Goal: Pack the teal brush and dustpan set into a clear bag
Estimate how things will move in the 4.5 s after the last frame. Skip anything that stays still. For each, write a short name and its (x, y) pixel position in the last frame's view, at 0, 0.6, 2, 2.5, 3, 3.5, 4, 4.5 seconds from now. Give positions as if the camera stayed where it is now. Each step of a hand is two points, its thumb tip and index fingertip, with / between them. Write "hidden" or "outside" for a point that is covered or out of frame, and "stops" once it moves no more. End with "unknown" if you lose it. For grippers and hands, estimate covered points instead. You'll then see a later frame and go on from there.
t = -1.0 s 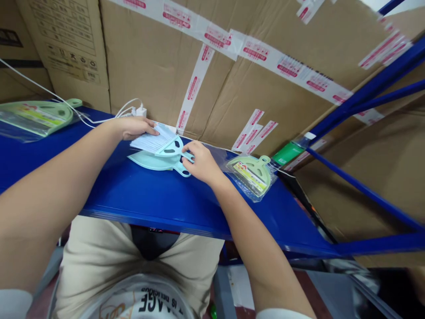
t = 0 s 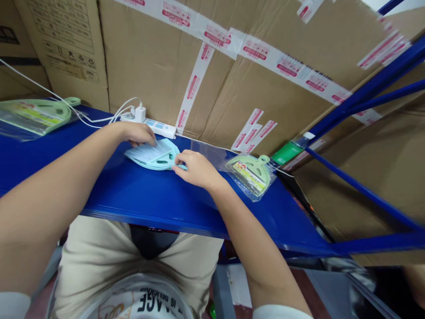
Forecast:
teal hand brush: (156, 155) (159, 148) (174, 130) (170, 125) (171, 133) (175, 134) (177, 133) (177, 131)
teal dustpan: (155, 159) (158, 149) (173, 127) (169, 122) (170, 130) (175, 132) (177, 131) (178, 129)
clear plastic bag: (209, 152) (209, 152) (209, 152) (197, 152) (195, 154) (195, 150) (203, 125) (203, 121)
right hand: (174, 168)/(176, 170) (176, 163)/(180, 161) (205, 137)/(206, 139) (195, 153)/(202, 150) (200, 155)/(201, 150) (200, 149)/(199, 142) (196, 144)/(192, 136) (201, 139)/(199, 133)

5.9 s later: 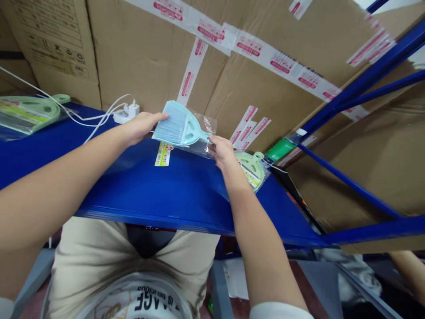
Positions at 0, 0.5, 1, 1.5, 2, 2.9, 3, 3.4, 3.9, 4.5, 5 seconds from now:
teal hand brush: (180, 128) (188, 128) (199, 131) (206, 136) (207, 139) (203, 151) (201, 152) (193, 157) (188, 163) stops
teal dustpan: (179, 125) (187, 127) (198, 129) (204, 135) (206, 138) (201, 151) (200, 152) (192, 157) (188, 164) stops
clear plastic bag: (193, 134) (181, 127) (193, 130) (198, 135) (199, 139) (196, 151) (195, 152) (190, 158) (184, 163) stops
yellow and white label card: (163, 154) (163, 154) (163, 154) (163, 154) (164, 158) (161, 157) (161, 157) (155, 151) (158, 152) (168, 154) (178, 151)
left hand: (167, 119)/(169, 122) (157, 115)/(154, 113) (161, 125)/(160, 123) (168, 141)/(168, 141) (172, 159)/(171, 149) (168, 158)/(169, 146) (167, 157)/(168, 146) (160, 152)/(163, 142) unknown
right hand: (204, 137)/(207, 138) (213, 136)/(215, 134) (225, 139)/(225, 137) (230, 141)/(231, 139) (232, 141)/(229, 139) (226, 148)/(223, 145) (224, 150)/(221, 147) (215, 157)/(213, 154) (204, 136)/(204, 143) (184, 134)/(186, 142) (184, 138)/(188, 140)

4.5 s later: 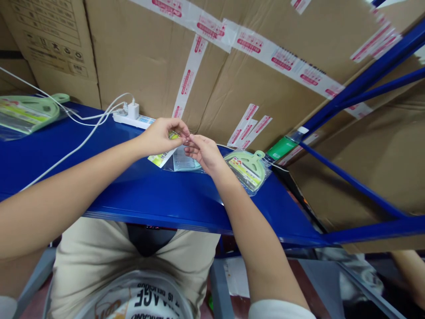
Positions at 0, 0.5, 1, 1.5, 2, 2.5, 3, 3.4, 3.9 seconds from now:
yellow and white label card: (165, 152) (175, 149) (176, 149) (178, 144) (178, 146) (178, 144) (177, 142) (174, 141) (172, 137)
left hand: (186, 140)/(188, 137) (185, 144)/(187, 134) (182, 148)/(185, 143) (186, 137)/(176, 141) (188, 131)/(173, 138) (187, 130)/(172, 137) (187, 129)/(171, 135) (180, 121)/(168, 135) (170, 107)/(168, 126)
right hand: (183, 132)/(186, 141) (183, 137)/(187, 139) (178, 140)/(183, 136) (178, 140)/(181, 133) (172, 146)/(175, 148) (173, 147)/(176, 150) (174, 148)/(176, 151) (178, 151)/(176, 148) (181, 149)/(183, 146)

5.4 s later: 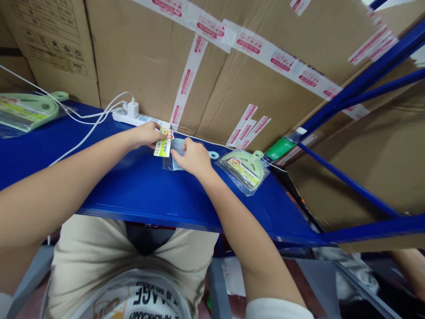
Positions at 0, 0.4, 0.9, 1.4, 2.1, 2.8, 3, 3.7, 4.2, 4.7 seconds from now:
teal hand brush: (181, 151) (181, 151) (181, 151) (181, 151) (181, 151) (181, 151) (181, 151) (181, 151) (181, 151) (190, 157)
teal dustpan: (179, 148) (179, 148) (179, 148) (179, 148) (179, 148) (179, 148) (179, 148) (179, 148) (179, 148) (189, 156)
clear plastic bag: (173, 161) (179, 159) (177, 160) (179, 162) (186, 157) stops
yellow and white label card: (164, 141) (160, 148) (160, 150) (163, 157) (172, 154) (180, 156) stops
left hand: (169, 142)/(165, 134) (169, 147)/(166, 141) (174, 150)/(170, 146) (175, 154)/(175, 152) (172, 153)/(174, 137) (179, 157)/(176, 140) (181, 158)/(177, 143) (178, 162)/(180, 146) (179, 162)/(182, 148) (178, 162)/(181, 149)
right hand: (173, 151)/(179, 150) (173, 156)/(173, 150) (175, 151)/(174, 151) (174, 151)/(173, 151) (203, 134)/(201, 142) (201, 136)/(201, 143) (201, 136)/(200, 143) (212, 139)/(211, 143) (219, 144)/(218, 146) (209, 152)/(208, 154)

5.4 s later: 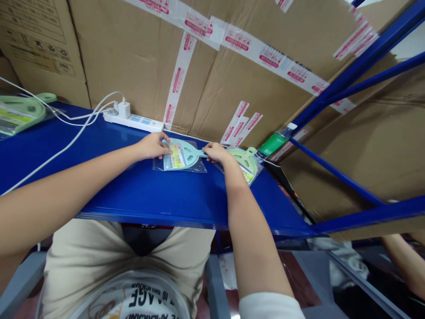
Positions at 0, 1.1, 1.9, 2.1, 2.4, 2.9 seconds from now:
left hand: (171, 153)/(171, 144) (168, 144)/(166, 137) (170, 153)/(172, 142) (165, 154)/(168, 143) (162, 156)/(167, 150) (157, 140)/(153, 138)
right hand: (201, 150)/(200, 154) (200, 149)/(199, 156) (201, 150)/(200, 155) (203, 153)/(201, 154) (209, 153)/(204, 151) (208, 150)/(205, 144)

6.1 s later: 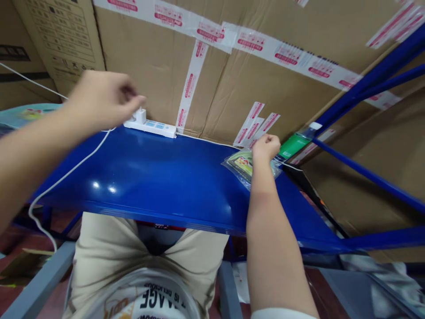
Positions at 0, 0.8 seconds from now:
left hand: (139, 96)/(139, 97) (186, 141)/(187, 144)
right hand: (266, 138)/(259, 137) (314, 137)/(283, 146)

